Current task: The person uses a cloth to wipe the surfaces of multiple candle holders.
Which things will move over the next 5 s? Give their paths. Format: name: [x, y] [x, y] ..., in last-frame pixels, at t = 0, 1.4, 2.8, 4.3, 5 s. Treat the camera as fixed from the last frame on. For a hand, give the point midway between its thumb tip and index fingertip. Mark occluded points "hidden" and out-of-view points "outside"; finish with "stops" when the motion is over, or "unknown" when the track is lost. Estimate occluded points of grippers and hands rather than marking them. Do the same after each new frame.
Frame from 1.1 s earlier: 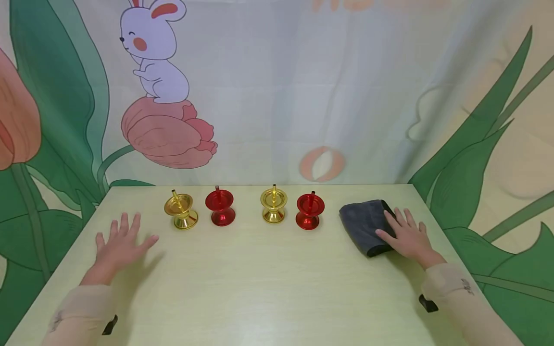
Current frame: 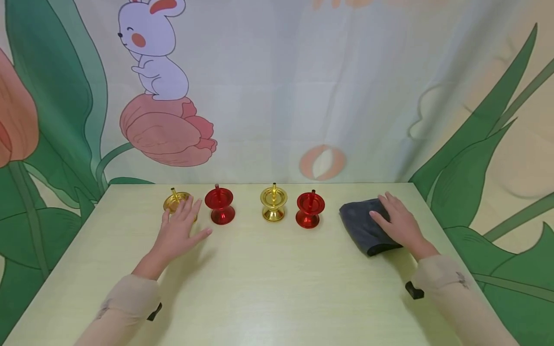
red candle holder: [309, 209] [309, 209] [309, 209] [306, 222] [307, 226]
dark gray cloth: [369, 226] [369, 226] [369, 226] [366, 218] [340, 222]
left hand: [213, 212] [290, 209] [310, 202] [304, 209] [305, 217]
right hand: [367, 202] [347, 208] [344, 214] [358, 198] [333, 197]

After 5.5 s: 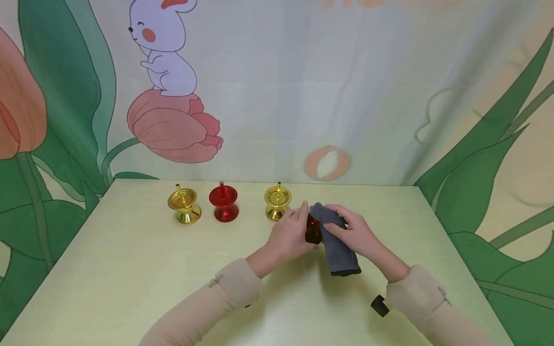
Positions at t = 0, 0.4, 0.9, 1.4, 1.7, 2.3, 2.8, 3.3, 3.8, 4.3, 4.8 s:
red candle holder: [310, 229] [308, 228] [301, 230] [299, 234] [296, 235] [293, 238] [296, 245] [295, 241] [296, 237] [291, 232] [289, 238]
dark gray cloth: [336, 240] [336, 241] [333, 244] [338, 243] [328, 242] [324, 243] [330, 255] [327, 249] [329, 248] [328, 247] [324, 245]
left hand: [310, 220] [312, 219] [308, 221] [306, 226] [304, 229] [303, 231] [305, 235] [304, 235] [305, 232] [304, 227] [299, 232]
right hand: [319, 211] [324, 209] [323, 211] [319, 221] [313, 233] [306, 235] [306, 234] [306, 235] [308, 233] [306, 226] [302, 234]

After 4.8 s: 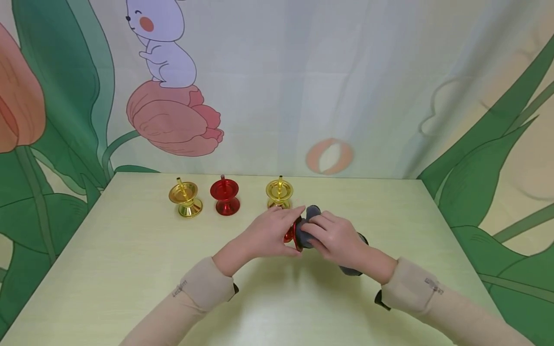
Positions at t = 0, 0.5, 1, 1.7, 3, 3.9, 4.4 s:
red candle holder: [291, 233] [291, 229] [290, 231] [276, 224] [288, 235] [289, 239] [290, 232]
dark gray cloth: [325, 239] [325, 238] [325, 239] [329, 244] [321, 252] stops
left hand: [301, 226] [301, 223] [300, 226] [285, 217] [298, 221] [297, 214] [302, 221]
right hand: [304, 229] [305, 225] [302, 226] [313, 215] stops

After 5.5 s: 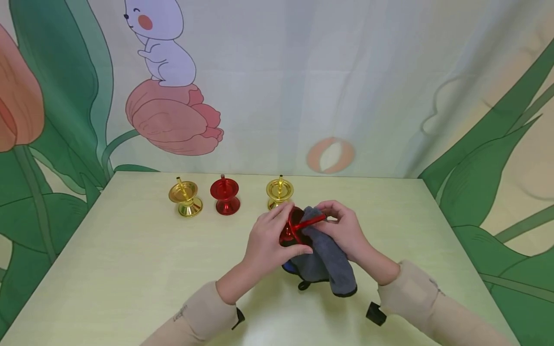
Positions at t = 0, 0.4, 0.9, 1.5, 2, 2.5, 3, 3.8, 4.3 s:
red candle holder: [290, 232] [289, 238] [292, 229] [290, 237] [290, 228] [286, 210] [291, 214] [295, 217] [297, 220]
dark gray cloth: [325, 254] [326, 256] [325, 253] [328, 250] [327, 234] [311, 242] [312, 248] [319, 245] [321, 246]
left hand: [302, 223] [300, 222] [301, 217] [303, 227] [294, 212] [286, 197] [290, 201] [287, 199] [294, 203]
right hand: [311, 212] [310, 215] [311, 212] [310, 213] [322, 199] [313, 213] [310, 213] [317, 210] [318, 210]

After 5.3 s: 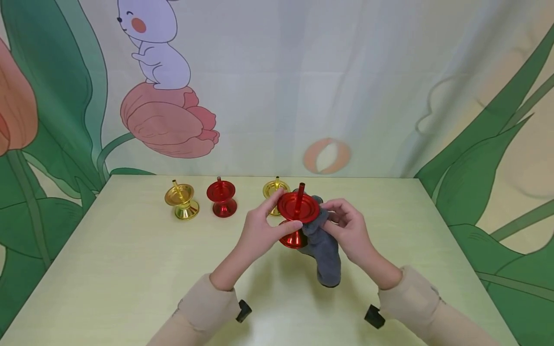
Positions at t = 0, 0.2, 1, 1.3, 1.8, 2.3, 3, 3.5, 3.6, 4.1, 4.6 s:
red candle holder: [296, 217] [298, 226] [298, 214] [302, 220] [307, 229] [309, 215] [319, 200] [319, 199] stops
dark gray cloth: [322, 244] [325, 246] [325, 240] [328, 242] [333, 246] [341, 231] [360, 224] [362, 228] [362, 229] stops
left hand: [292, 202] [293, 206] [296, 203] [300, 206] [303, 208] [304, 197] [315, 191] [316, 192] [316, 192] [315, 193] [295, 174]
right hand: [317, 211] [318, 213] [317, 212] [319, 212] [323, 212] [339, 204] [362, 198] [365, 202] [364, 203] stops

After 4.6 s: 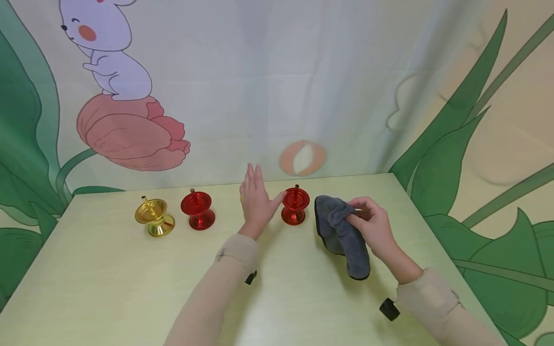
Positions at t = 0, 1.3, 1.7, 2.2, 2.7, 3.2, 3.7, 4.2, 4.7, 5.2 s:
gold candle holder: hidden [252, 208] [255, 216] [262, 227] [263, 233] [258, 236] [254, 237] [256, 244] [253, 246] [250, 247]
dark gray cloth: [341, 234] [318, 236] [305, 233] [293, 235] [287, 239] [287, 247] [287, 244] [291, 242] [283, 244] [291, 262]
left hand: [273, 178] [256, 200] [260, 209] [268, 219] [269, 220] [270, 224] [263, 226] [267, 231] [267, 231] [271, 237]
right hand: [342, 207] [319, 208] [308, 206] [288, 205] [277, 211] [281, 216] [283, 218] [281, 221] [269, 238] [268, 231]

